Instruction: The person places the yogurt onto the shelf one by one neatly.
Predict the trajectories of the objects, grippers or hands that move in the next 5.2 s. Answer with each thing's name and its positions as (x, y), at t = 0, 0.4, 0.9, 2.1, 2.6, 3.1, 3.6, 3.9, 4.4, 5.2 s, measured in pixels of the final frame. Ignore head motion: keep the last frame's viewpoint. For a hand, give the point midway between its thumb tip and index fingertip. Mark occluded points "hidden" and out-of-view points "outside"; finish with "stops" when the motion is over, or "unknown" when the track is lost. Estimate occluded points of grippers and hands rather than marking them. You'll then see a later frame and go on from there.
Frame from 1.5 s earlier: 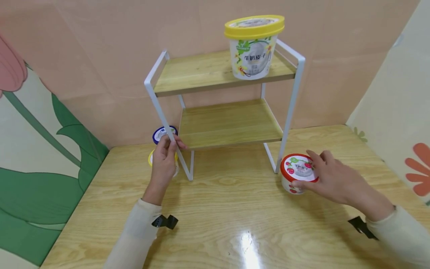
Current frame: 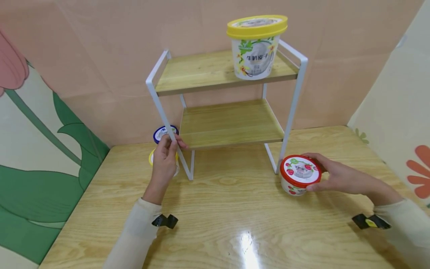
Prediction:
red-lidded strawberry yogurt cup: (300, 175) (300, 176) (299, 177) (294, 177) (292, 178) (289, 178) (287, 178) (285, 178) (282, 180) (278, 179)
right hand: (312, 172) (312, 173) (311, 174) (307, 175) (303, 176) (301, 176) (300, 177) (298, 177) (295, 177) (290, 177)

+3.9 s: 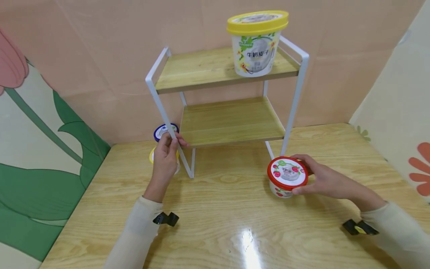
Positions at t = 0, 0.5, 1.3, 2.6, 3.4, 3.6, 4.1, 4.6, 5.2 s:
red-lidded strawberry yogurt cup: (286, 176) (283, 178) (279, 177) (271, 179) (268, 179) (267, 180) (265, 181) stops
right hand: (299, 175) (295, 175) (291, 175) (284, 177) (280, 178) (279, 178) (277, 179) (278, 179) (275, 182)

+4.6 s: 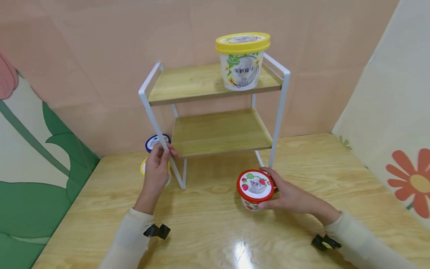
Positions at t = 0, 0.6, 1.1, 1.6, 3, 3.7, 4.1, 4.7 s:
red-lidded strawberry yogurt cup: (255, 189) (254, 191) (255, 183) (252, 177) (249, 139) (249, 135) (248, 133) (246, 127)
right hand: (268, 186) (265, 189) (266, 179) (263, 173) (263, 132) (264, 127) (263, 124) (261, 118)

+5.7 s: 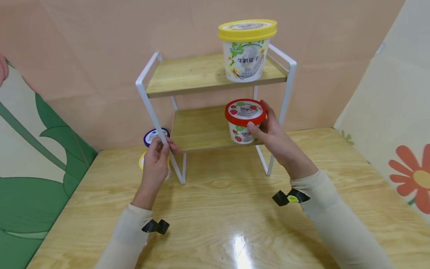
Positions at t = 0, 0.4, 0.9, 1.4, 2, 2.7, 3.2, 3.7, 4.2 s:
left hand: (178, 143) (178, 143) (178, 142) (177, 142) (177, 143) (177, 143) (177, 141) (178, 142) (167, 145)
right hand: (263, 111) (256, 115) (266, 130) (285, 133) (284, 140) (284, 140) (284, 141) (282, 146) (282, 145)

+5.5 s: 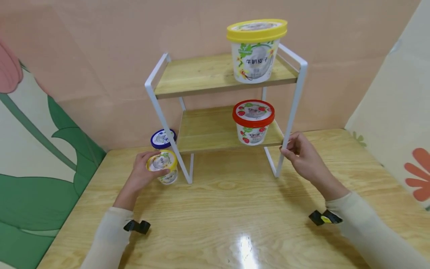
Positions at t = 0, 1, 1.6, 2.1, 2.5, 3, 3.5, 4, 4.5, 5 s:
yellow-lidded yogurt cup: (164, 167) (168, 175) (169, 184) (169, 185) (168, 185) (169, 185) (173, 187) (180, 190) (185, 190) (189, 190)
left hand: (171, 161) (176, 169) (177, 178) (177, 177) (169, 178) (172, 181) (176, 184) (183, 187) (189, 187) (193, 188)

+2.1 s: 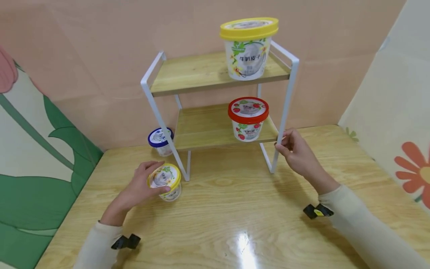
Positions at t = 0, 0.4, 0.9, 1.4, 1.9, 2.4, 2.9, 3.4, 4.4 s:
yellow-lidded yogurt cup: (167, 182) (166, 183) (166, 183) (170, 185) (177, 187) (183, 187) (187, 187) (190, 187) (196, 187)
left hand: (174, 174) (167, 176) (170, 179) (174, 181) (180, 184) (186, 184) (191, 185) (193, 185) (201, 186)

